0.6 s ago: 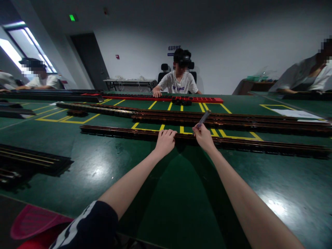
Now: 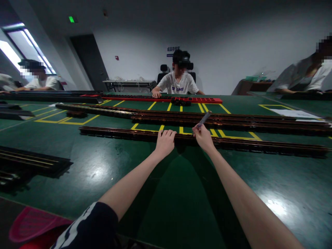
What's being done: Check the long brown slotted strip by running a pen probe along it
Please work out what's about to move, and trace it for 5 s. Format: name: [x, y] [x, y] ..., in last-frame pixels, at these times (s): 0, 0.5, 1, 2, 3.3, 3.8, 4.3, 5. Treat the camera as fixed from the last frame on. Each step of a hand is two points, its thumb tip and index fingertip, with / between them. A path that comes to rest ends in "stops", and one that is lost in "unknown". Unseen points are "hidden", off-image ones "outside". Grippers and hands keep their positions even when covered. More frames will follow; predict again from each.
long brown slotted strip: [193, 140] [190, 139] [188, 139] [188, 139] [188, 139] [186, 139] [184, 139] [183, 139]

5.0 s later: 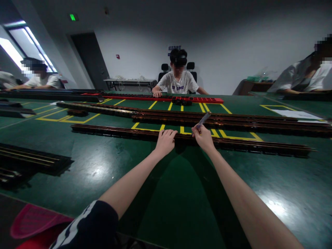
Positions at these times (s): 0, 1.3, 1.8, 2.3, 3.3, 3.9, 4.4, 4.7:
gray pen probe: [203, 121] [203, 121] [204, 121] [206, 122] [210, 128] [213, 126] stops
left hand: [172, 138]/[178, 133] [175, 138]/[179, 133] [180, 140]/[181, 134] [184, 139]/[182, 134] [183, 139]/[181, 135] [184, 138]/[182, 135] [183, 138]/[184, 134] [183, 138]/[185, 134]
right hand: [191, 126]/[193, 130] [192, 128]/[192, 130] [193, 128]/[193, 130] [193, 130]/[194, 131] [195, 130]/[196, 136] [198, 129]/[200, 136] stops

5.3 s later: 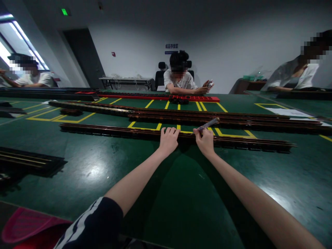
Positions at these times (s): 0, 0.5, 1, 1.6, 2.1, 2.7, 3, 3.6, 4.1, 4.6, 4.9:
left hand: [174, 136]/[180, 131] [175, 136]/[180, 131] [183, 140]/[180, 132] stops

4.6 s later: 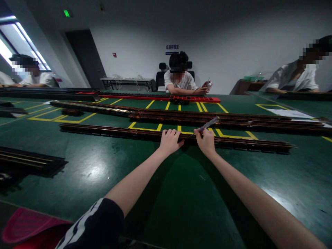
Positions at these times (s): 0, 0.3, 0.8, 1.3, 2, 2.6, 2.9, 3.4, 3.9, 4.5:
left hand: [184, 140]/[181, 133] [184, 139]/[181, 133] [184, 139]/[181, 133] [182, 138]/[182, 133] [180, 137]/[182, 133] [177, 137]/[182, 132] [176, 136]/[181, 132] [180, 138]/[181, 132] [186, 140]/[180, 133] [187, 140]/[179, 134]

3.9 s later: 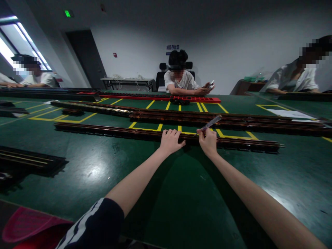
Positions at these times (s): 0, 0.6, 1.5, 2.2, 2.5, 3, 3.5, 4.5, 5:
long brown slotted strip: [168, 136] [168, 136] [167, 137] [165, 136] [164, 136] [161, 135] [159, 135] stops
left hand: [186, 140]/[181, 133] [188, 140]/[179, 134] [185, 139]/[181, 133] [183, 138]/[182, 133] [182, 138]/[182, 133] [179, 136]/[182, 132] [176, 136]/[181, 132] stops

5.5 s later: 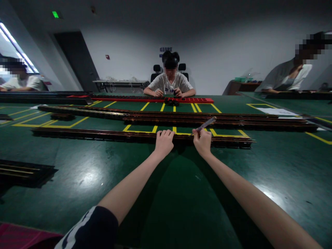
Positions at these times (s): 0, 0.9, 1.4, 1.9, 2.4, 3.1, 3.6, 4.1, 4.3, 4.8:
left hand: [170, 138]/[175, 134] [179, 140]/[176, 134] [178, 139]/[176, 134] [176, 138]/[177, 134] [175, 138]/[177, 134] stops

